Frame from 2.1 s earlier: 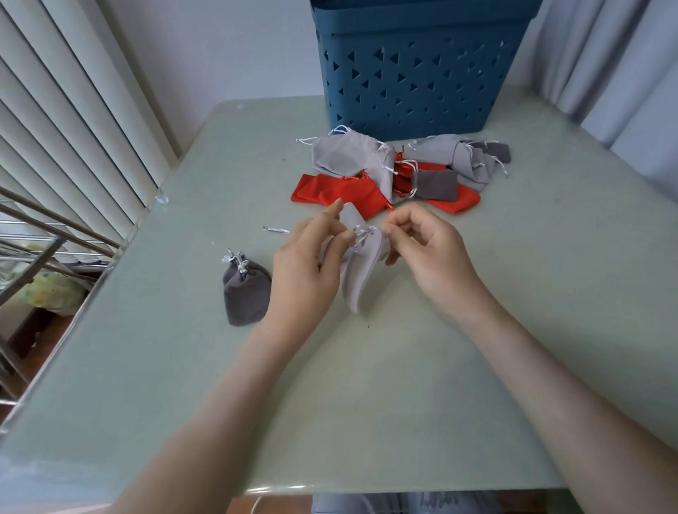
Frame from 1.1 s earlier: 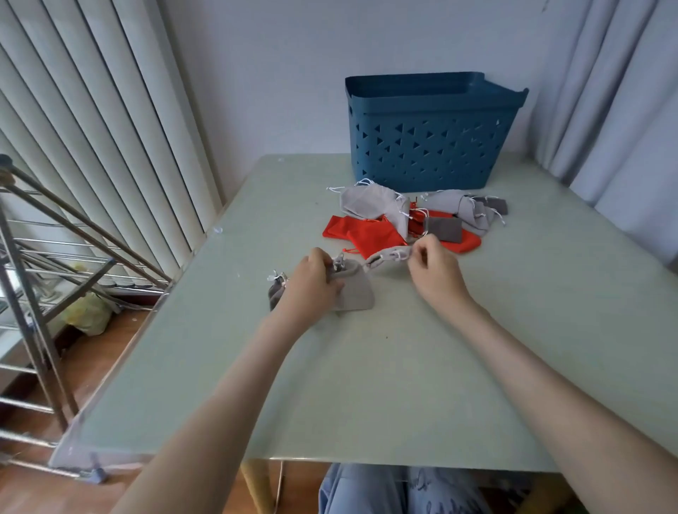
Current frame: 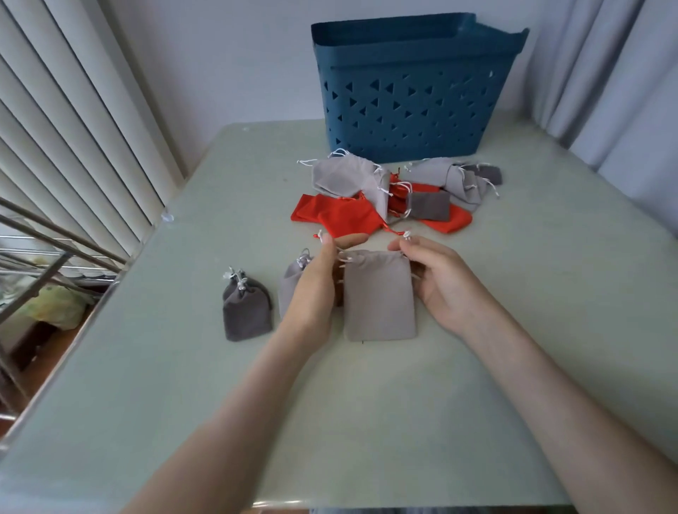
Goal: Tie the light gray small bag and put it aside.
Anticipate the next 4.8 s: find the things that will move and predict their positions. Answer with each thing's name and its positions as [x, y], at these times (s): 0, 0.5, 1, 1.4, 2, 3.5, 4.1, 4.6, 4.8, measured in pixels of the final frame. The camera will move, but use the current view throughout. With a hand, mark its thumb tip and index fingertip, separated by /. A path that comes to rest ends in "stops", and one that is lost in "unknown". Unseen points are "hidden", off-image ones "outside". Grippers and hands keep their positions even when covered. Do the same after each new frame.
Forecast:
light gray drawstring pouch: [379, 296] [380, 294] [376, 282] [398, 295] [409, 313] [417, 298] [369, 331] [376, 300] [409, 299]
left hand: [329, 226]/[366, 239] [325, 235]/[350, 250] [310, 241]/[307, 265] [399, 315]/[389, 297] [392, 267]/[412, 295] [369, 256]/[380, 264] [365, 262]/[359, 262] [338, 267]/[348, 270] [328, 260]/[337, 279]
right hand: [399, 241]/[391, 248] [409, 240]/[406, 240] [438, 224]/[436, 227] [371, 277]/[379, 281] [388, 238]/[375, 254] [393, 264]/[402, 270] [375, 268]/[362, 277] [439, 223]/[456, 252] [456, 217]/[479, 248]

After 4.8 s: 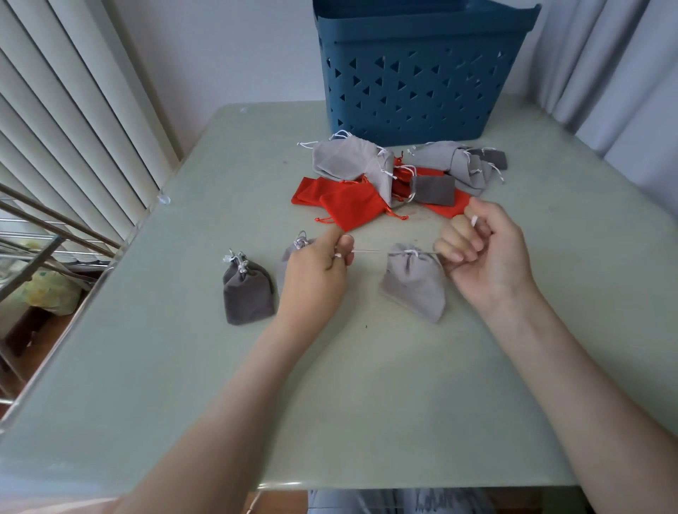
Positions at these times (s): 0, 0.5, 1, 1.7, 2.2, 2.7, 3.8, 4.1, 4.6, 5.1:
light gray drawstring pouch: [415, 282] [375, 313] [390, 315] [403, 315] [373, 289] [366, 298] [367, 307] [370, 300] [367, 303] [386, 302]
left hand: [332, 242]/[342, 261] [373, 231]/[390, 222] [374, 241]/[373, 262] [390, 264]/[395, 274] [366, 231]/[385, 240] [373, 246]/[379, 239] [391, 257]/[387, 265] [368, 243]/[376, 263] [370, 247]/[380, 252] [376, 241]/[384, 250]
right hand: [464, 199]/[488, 230] [369, 259]/[370, 262] [376, 255]/[381, 248] [377, 252]/[384, 252] [375, 242]/[369, 237] [384, 262]/[372, 272] [381, 259]/[369, 244] [382, 249]/[381, 250] [374, 254]/[367, 264] [378, 251]/[383, 257]

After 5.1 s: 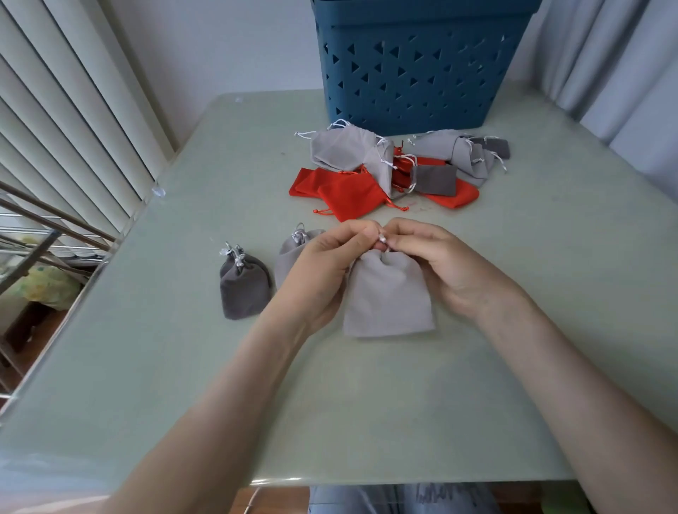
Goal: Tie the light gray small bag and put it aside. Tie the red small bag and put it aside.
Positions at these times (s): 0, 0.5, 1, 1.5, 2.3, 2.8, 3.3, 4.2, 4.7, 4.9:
light gray drawstring pouch: [387, 296] [396, 302] [378, 310] [388, 302] [379, 298] [380, 292] [321, 293] [315, 260] [284, 252] [284, 252]
red drawstring pouch: [351, 194] [351, 194] [351, 194] [351, 194] [351, 194] [351, 194] [351, 194] [345, 192] [342, 193] [338, 189]
left hand: [375, 233]/[384, 242] [379, 250]/[384, 247] [363, 254]/[366, 260] [365, 251]/[357, 261] [369, 242]/[369, 250] [367, 240]/[365, 240] [318, 244]/[305, 257] [308, 249]/[313, 214] [311, 242]/[330, 226] [328, 223]/[345, 245]
right hand: [378, 243]/[383, 249] [379, 246]/[376, 261] [376, 262]/[378, 267] [381, 241]/[383, 263] [383, 252]/[375, 251] [390, 243]/[392, 244] [352, 235]/[354, 240] [343, 217]/[354, 191] [358, 233]/[360, 223] [362, 195]/[363, 200]

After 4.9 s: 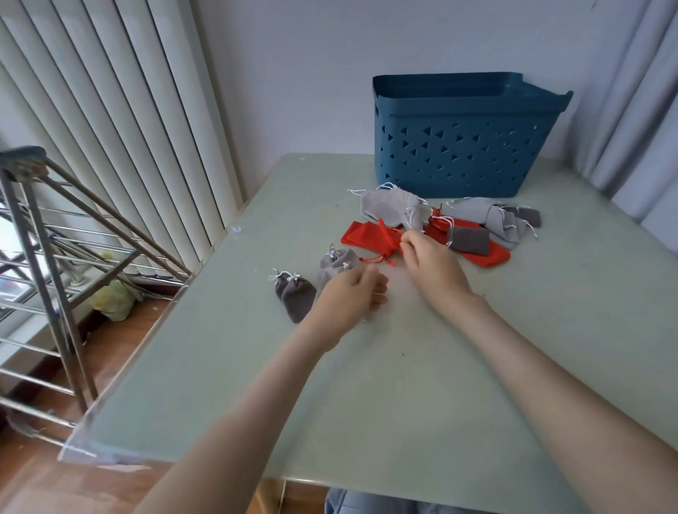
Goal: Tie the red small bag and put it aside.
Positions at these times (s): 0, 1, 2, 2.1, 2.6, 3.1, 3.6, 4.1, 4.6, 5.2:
red drawstring pouch: [386, 241] [415, 318] [426, 352] [426, 352] [435, 353] [421, 341] [428, 370] [433, 369] [437, 349] [435, 347]
left hand: [377, 267]/[389, 287] [392, 267]/[415, 274] [402, 282]/[422, 298] [403, 283]/[425, 298] [401, 304]/[427, 289] [406, 288]/[417, 281] [412, 303]/[427, 322] [423, 297]/[426, 324] [407, 294]/[417, 310] [415, 285]/[421, 295]
right hand: [405, 247]/[405, 251] [435, 281]/[421, 282] [428, 322]/[420, 305] [428, 319]/[430, 315] [429, 308]/[434, 306] [441, 305]/[426, 281] [430, 301]/[425, 293] [416, 304]/[418, 290] [426, 294]/[427, 297] [415, 311]/[414, 285]

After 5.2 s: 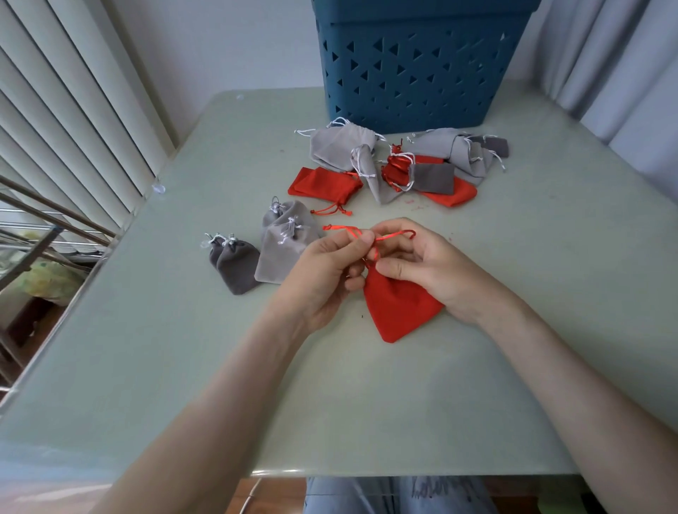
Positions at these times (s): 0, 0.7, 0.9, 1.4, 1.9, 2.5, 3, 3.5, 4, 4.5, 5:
red drawstring pouch: [398, 303] [395, 304] [378, 298] [384, 306] [397, 283] [398, 277] [353, 275] [378, 301] [380, 308] [373, 307] [407, 307]
left hand: [371, 237]/[377, 247] [376, 262]/[377, 261] [361, 258]/[361, 253] [369, 251]/[371, 259] [378, 243]/[370, 250] [377, 242]/[369, 251] [321, 232]/[328, 241] [375, 243]/[373, 253] [373, 238]/[367, 211] [387, 240]/[381, 258] [392, 259]/[393, 264]
right hand: [373, 267]/[370, 236] [377, 267]/[383, 262] [374, 267]/[375, 263] [385, 255]/[391, 260] [399, 230]/[399, 232] [415, 214]/[423, 204] [399, 249]/[385, 255] [382, 248]/[371, 239] [382, 261]/[384, 263] [378, 257]/[377, 238] [385, 245]/[387, 239]

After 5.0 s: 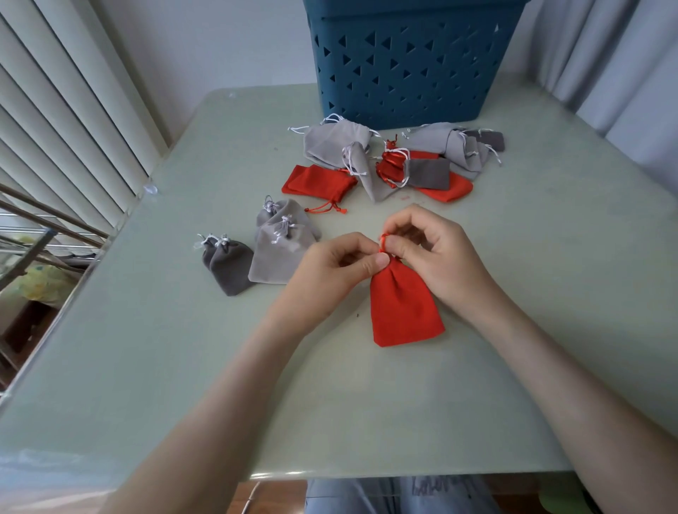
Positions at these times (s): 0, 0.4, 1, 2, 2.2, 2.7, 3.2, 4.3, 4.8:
red drawstring pouch: [403, 305] [369, 291] [362, 307] [383, 310] [385, 309] [389, 311] [386, 314] [389, 307] [397, 312]
left hand: [386, 257]/[387, 262] [372, 238]/[377, 246] [365, 230]/[385, 238] [369, 245]/[387, 248] [368, 247]/[388, 245] [368, 250]/[376, 251] [367, 242]/[369, 251] [361, 247]/[381, 248] [391, 255]/[398, 259]
right hand: [379, 243]/[381, 237] [368, 254]/[367, 265] [392, 238]/[402, 268] [374, 252]/[372, 237] [374, 254]/[370, 239] [372, 251]/[373, 242] [372, 253]/[372, 244] [369, 258]/[360, 257] [375, 258]/[378, 249]

